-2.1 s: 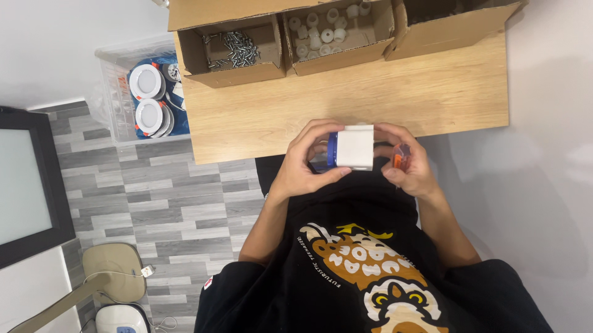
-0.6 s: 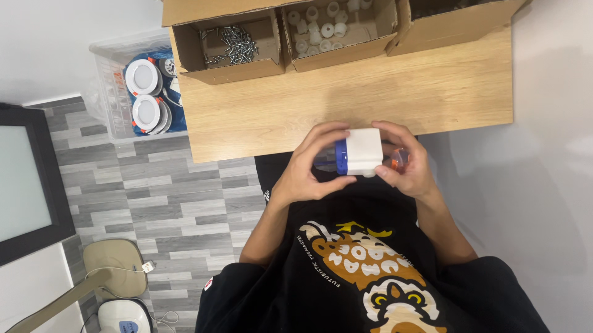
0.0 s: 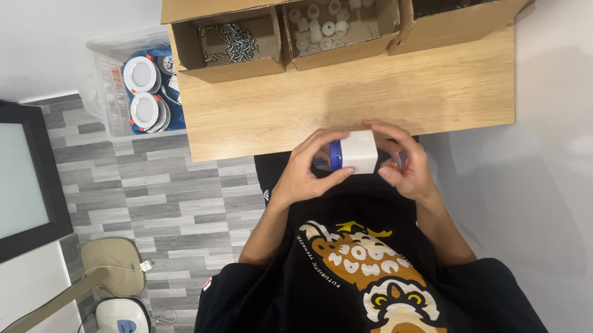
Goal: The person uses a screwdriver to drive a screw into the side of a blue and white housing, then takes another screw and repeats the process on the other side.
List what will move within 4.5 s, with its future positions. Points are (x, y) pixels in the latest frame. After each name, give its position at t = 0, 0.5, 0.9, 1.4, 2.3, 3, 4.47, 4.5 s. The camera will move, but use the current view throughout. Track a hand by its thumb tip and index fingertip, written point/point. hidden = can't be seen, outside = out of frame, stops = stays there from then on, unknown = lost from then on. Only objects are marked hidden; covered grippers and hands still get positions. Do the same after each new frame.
assembled blue and white socket housing: (353, 153) (354, 155) (352, 157) (350, 155) (110, 118) (182, 100) hidden hidden
orange-handled screwdriver: (398, 161) (392, 162) (389, 166) (387, 166) (420, 95) (416, 83) stops
left hand: (352, 171)/(347, 132) (355, 182)/(349, 132) (356, 179)/(349, 136) (353, 177)/(343, 130) (126, 124)/(75, 112) (196, 106)/(175, 100) outside outside
right hand: (377, 167)/(374, 124) (366, 176)/(369, 135) (362, 179)/(366, 130) (362, 176)/(366, 134) (369, 96)/(373, 94) (365, 95)/(368, 86) (382, 88)/(389, 79) (385, 87)/(391, 79)

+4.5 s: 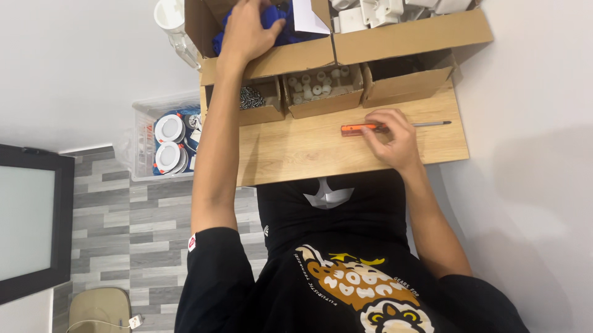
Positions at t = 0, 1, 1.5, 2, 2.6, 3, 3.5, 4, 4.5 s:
black rubber gasket: hidden hidden hidden hidden (363, 131) (347, 152) (334, 152) stops
left hand: (281, 21)/(268, 9) (332, 161)/(315, 154) (342, 169)/(317, 164) (347, 174)/(319, 158) (346, 171)/(320, 152) (320, 159)/(321, 152) (325, 163)/(327, 163) (324, 159)/(327, 158) (325, 159)/(329, 158)
right hand: (362, 127)/(366, 121) (388, 59)/(403, 63) (388, 69)/(408, 69) (410, 54)/(431, 69) (368, 132)/(370, 128) (353, 153)/(357, 146) (347, 151)/(347, 142) (345, 158)/(343, 152) (346, 161)/(343, 159)

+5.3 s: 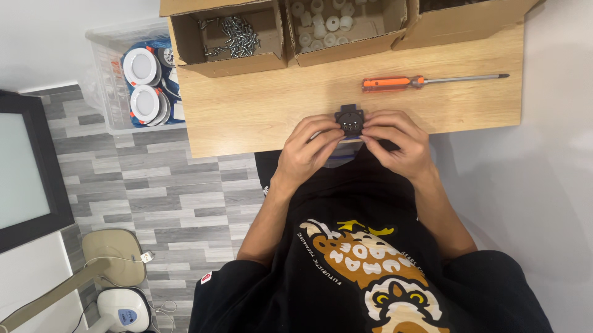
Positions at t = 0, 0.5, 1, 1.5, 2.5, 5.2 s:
black rubber gasket: (349, 120) (352, 122) (351, 124) (349, 128) stops
left hand: (341, 133)/(346, 132) (344, 136)/(346, 133) (339, 142)/(341, 141) (349, 147)/(339, 118) (349, 149)/(339, 119) outside
right hand: (363, 131)/(361, 130) (363, 133)/(361, 133) (362, 137)/(360, 137) (361, 141)/(359, 139) (369, 128)/(362, 121) (416, 15)/(418, 8)

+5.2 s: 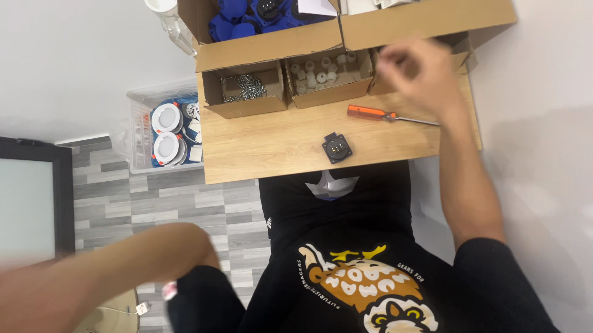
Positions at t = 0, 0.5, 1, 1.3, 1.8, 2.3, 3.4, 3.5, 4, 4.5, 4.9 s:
blue socket with black terminal block: (336, 148) (336, 148) (332, 149) (318, 150) (306, 151) (338, 146) (350, 143) stops
black rubber gasket: (336, 148) (336, 148) (332, 149) (319, 151) (307, 151) hidden hidden hidden hidden hidden hidden
white square housing base: hidden hidden (401, 54) (365, 135) (350, 148) (353, 147) (351, 147) stops
left hand: (1, 314)/(10, 289) (345, 168)/(330, 130) (344, 164)/(333, 129) (334, 165)/(322, 129) (322, 165)/(308, 127) (346, 164)/(343, 132) (357, 157)/(361, 140) (356, 157)/(360, 141) (355, 157)/(355, 143) (358, 167)/(356, 141) (357, 164)/(356, 138)

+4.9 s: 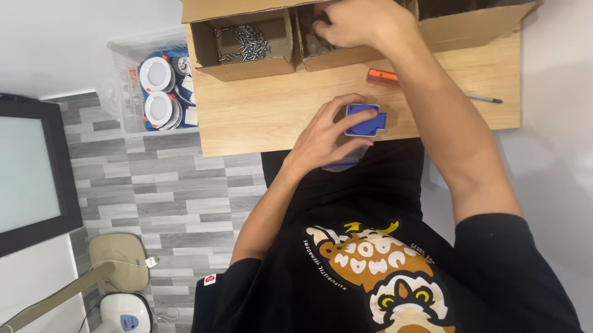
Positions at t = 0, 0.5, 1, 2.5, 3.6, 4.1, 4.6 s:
blue socket with black terminal block: (365, 120) (364, 121) (364, 122) (357, 138) (382, 172) (361, 143) (350, 129)
white square housing base: (362, 122) (362, 123) (362, 124) (360, 133) (377, 140) (359, 139) (348, 133)
small white plastic cable gland: hidden hidden (351, 69) (378, 135) hidden hidden hidden
left hand: (372, 142)/(374, 112) (372, 142)/(373, 111) (370, 138)/(371, 111) (365, 149)/(365, 130) (383, 180)/(396, 180) (359, 159)/(370, 145) (355, 150)/(351, 123)
right hand: (320, 24)/(335, 37) (344, 35)/(346, 32) (346, 78)/(344, 65) (375, 135)/(378, 124) (374, 106)/(384, 137) (377, 92)/(396, 76) (390, 89)/(399, 61)

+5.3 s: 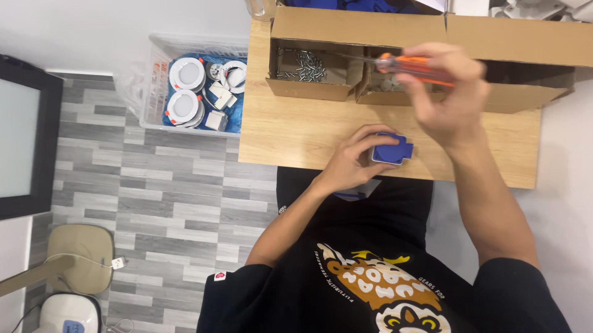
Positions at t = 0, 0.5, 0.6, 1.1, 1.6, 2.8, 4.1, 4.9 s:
orange-handled screwdriver: (382, 62) (346, 59) (345, 59) (377, 73) (472, 128) (490, 160) (462, 141) (465, 149)
small metal screw: hidden hidden hidden (319, 62) (371, 113) (386, 154) (430, 156) (434, 156)
left hand: (396, 166)/(399, 142) (391, 163)/(395, 142) (392, 164)/(394, 142) (395, 163)/(396, 139) (361, 139)/(364, 123) (382, 156)/(387, 155) (391, 170)/(414, 142) (393, 170)/(414, 143)
right hand: (400, 73)/(433, 63) (354, 69)/(367, 57) (354, 71)/(367, 56) (396, 86)/(421, 76) (523, 151)/(565, 149) (543, 164)/outside (466, 139)/(536, 89) (485, 165)/(520, 111)

